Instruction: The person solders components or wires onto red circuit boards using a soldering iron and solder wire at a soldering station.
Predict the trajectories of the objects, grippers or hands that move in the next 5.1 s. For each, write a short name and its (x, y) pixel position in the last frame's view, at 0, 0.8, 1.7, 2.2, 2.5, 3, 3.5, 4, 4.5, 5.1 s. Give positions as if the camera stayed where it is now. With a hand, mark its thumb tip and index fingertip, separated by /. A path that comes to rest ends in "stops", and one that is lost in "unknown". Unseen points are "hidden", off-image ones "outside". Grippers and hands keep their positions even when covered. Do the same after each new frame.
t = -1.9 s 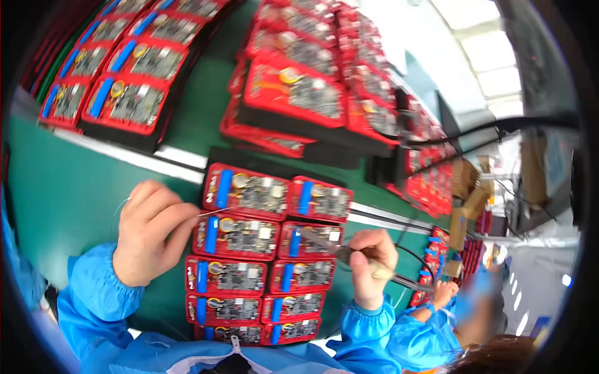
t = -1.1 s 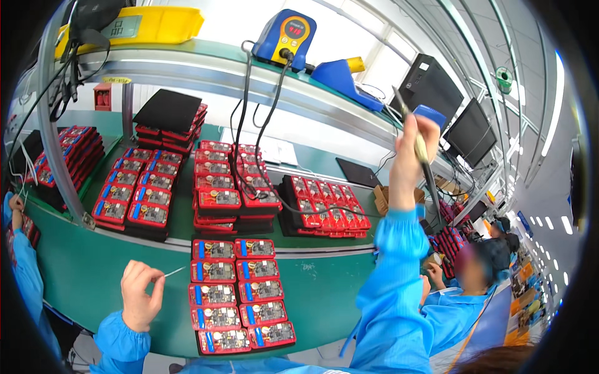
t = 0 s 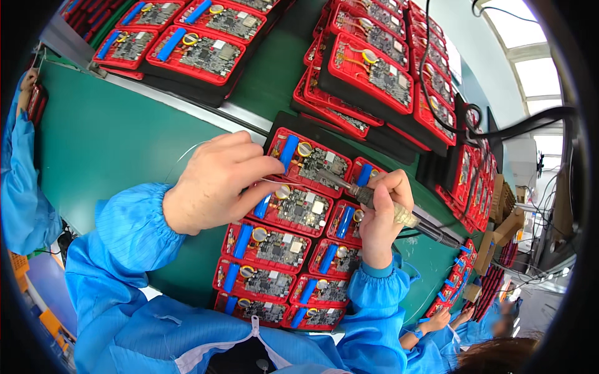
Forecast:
soldering iron: (388, 208) (381, 206) (349, 311) (332, 298) (331, 296) (326, 292) (326, 291) (345, 303) (320, 322) (310, 321)
solder wire: (268, 180) (280, 171) (221, 264) (233, 262) (235, 260) (240, 255) (244, 250) (215, 269) (226, 291) (234, 285)
left hand: (272, 181)/(276, 168) (264, 175)/(268, 168) (212, 265)/(211, 264) (223, 264)/(222, 265) (225, 262)/(224, 263) unknown
right hand: (376, 184)/(380, 192) (375, 188)/(376, 193) (336, 298)/(345, 292) (318, 275)/(327, 279) (315, 273)/(326, 276) (307, 268)/(317, 272) (307, 266)/(317, 271) (339, 307)/(346, 278) (302, 312)/(316, 304) (287, 306)/(303, 303)

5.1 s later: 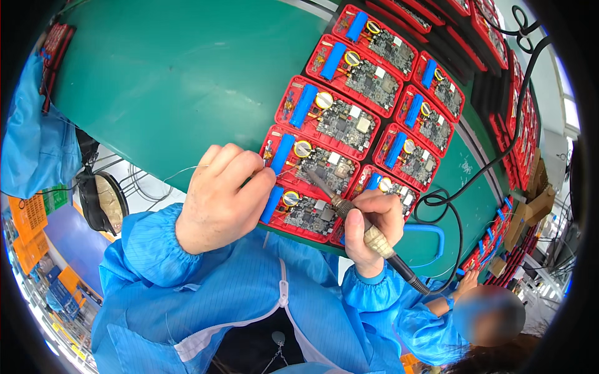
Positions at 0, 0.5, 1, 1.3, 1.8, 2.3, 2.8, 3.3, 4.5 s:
soldering iron: (368, 233) (366, 233) (376, 263) (365, 270) (365, 268) (359, 268) (351, 268) (345, 268) (403, 281)
solder wire: (278, 176) (285, 171) (254, 219) (267, 237) (282, 245) (272, 225) (273, 221) (276, 219) (343, 246)
left hand: (260, 188)/(268, 177) (268, 180)/(273, 174) (245, 221)/(243, 211) (260, 241)/(260, 233) (272, 225)/(277, 220) (263, 232)/(261, 224) (259, 225)/(257, 224) (264, 224)/(261, 221) (330, 246)/(339, 245)
right hand: (342, 210)/(361, 208) (340, 211)/(360, 207) (360, 256)/(379, 241) (346, 256)/(361, 249) (355, 257)/(366, 247) (344, 252)/(357, 246) (332, 252)/(347, 247) (324, 249)/(342, 246) (396, 266)/(400, 265)

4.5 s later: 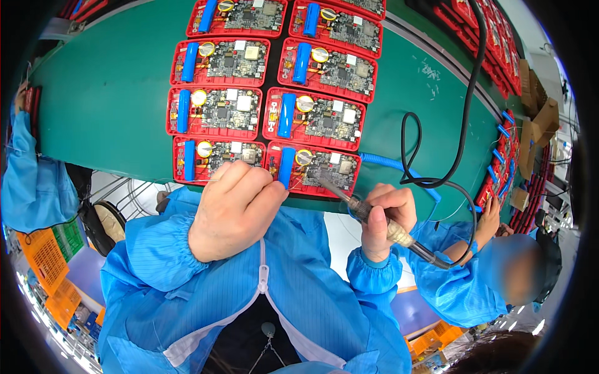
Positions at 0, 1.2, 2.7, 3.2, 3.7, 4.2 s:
soldering iron: (386, 225) (397, 207) (387, 173) (389, 172) (383, 171) (379, 170)
solder wire: (288, 193) (281, 164) (278, 142) (289, 156) (279, 139) (281, 137)
left hand: (276, 196)/(278, 190) (266, 172)/(268, 162) (267, 150)/(271, 134) (279, 163)/(289, 138) (267, 146)/(268, 136) (267, 144)/(269, 134)
right hand: (369, 206)/(377, 205) (387, 192)/(391, 189) (368, 150)/(377, 150) (370, 151)/(379, 149) (358, 152)/(372, 152) (352, 151)/(368, 151)

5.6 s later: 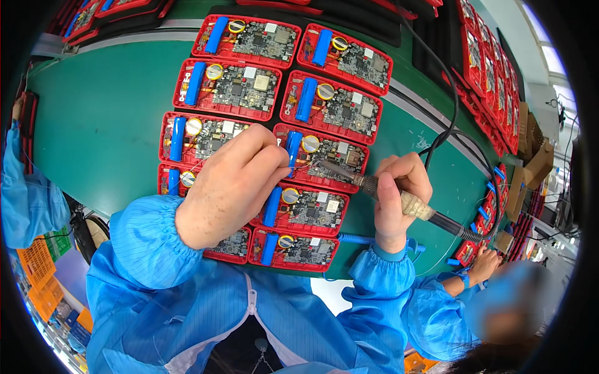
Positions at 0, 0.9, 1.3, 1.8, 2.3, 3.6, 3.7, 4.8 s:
soldering iron: (398, 198) (426, 149) (417, 151) (410, 152) (407, 154) (419, 104) (419, 104) (449, 121)
solder wire: (292, 168) (300, 106) (310, 108) (308, 110) (306, 112) (319, 57) (318, 57) (235, 42)
left hand: (280, 172)/(282, 162) (284, 109)/(286, 97) (296, 115)/(297, 103) unknown
right hand: (378, 173)/(387, 181) (412, 121)/(420, 132) (395, 123)/(405, 133) (386, 126)/(397, 136) (383, 129)/(394, 139) (396, 72)/(404, 87) (396, 73)/(404, 87) (440, 88)/(439, 104)

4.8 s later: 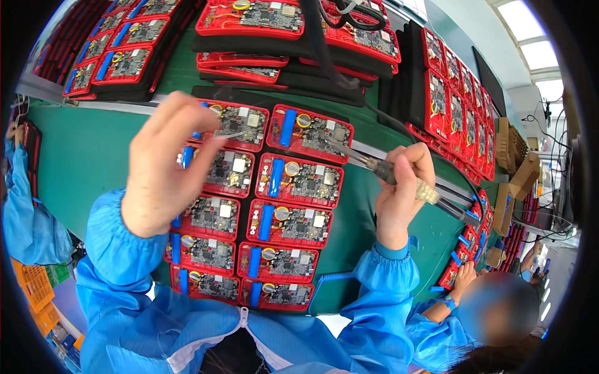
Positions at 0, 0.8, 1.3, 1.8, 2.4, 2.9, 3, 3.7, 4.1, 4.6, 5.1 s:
soldering iron: (409, 182) (383, 175) (378, 173) (376, 175) (427, 245) hidden hidden hidden (273, 324) (309, 290) (311, 253)
solder wire: (223, 137) (288, 144) (300, 137) (300, 137) (183, 166) (138, 223) (141, 228) (162, 273) (126, 257) (154, 207) (110, 215)
left hand: (215, 137)/(215, 126) (277, 149)/(274, 141) (290, 139)/(289, 133) (291, 139)/(288, 134) (176, 173)/(170, 169) (132, 208)/(129, 209) (133, 213)/(130, 213) (158, 253)/(155, 247) (177, 266)/(173, 261) (152, 198)/(153, 192) (172, 204)/(172, 191)
right hand: (401, 153)/(400, 167) (371, 144)/(375, 160) (362, 143)/(368, 159) (359, 145)/(365, 160) (430, 213)/(416, 221) unknown

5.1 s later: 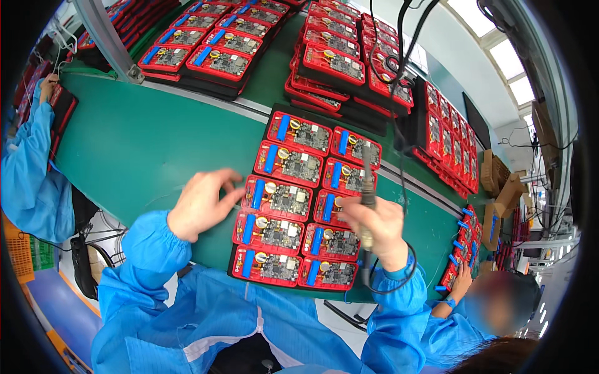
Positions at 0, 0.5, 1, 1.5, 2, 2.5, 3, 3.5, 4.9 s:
soldering iron: (367, 220) (319, 161) (337, 164) (463, 240) (468, 254) (467, 277) (398, 230) (361, 178) (352, 164)
solder wire: (168, 194) (221, 139) (220, 138) hidden hidden hidden hidden hidden hidden
left hand: (241, 192)/(241, 181) (285, 152)/(286, 147) (285, 147)/(287, 144) (266, 144)/(274, 130) (218, 280)/(215, 245) (235, 272)/(229, 248) (209, 245)/(211, 237) (285, 151)/(285, 146) (284, 146)/(286, 142)
right hand: (348, 216)/(348, 207) (315, 165)/(306, 152) (326, 171)/(321, 156) (454, 211)/(470, 220) (469, 234)/(473, 234) (466, 274)/(469, 253) (358, 222)/(378, 218) (358, 185)/(355, 130) (333, 151)/(342, 149)

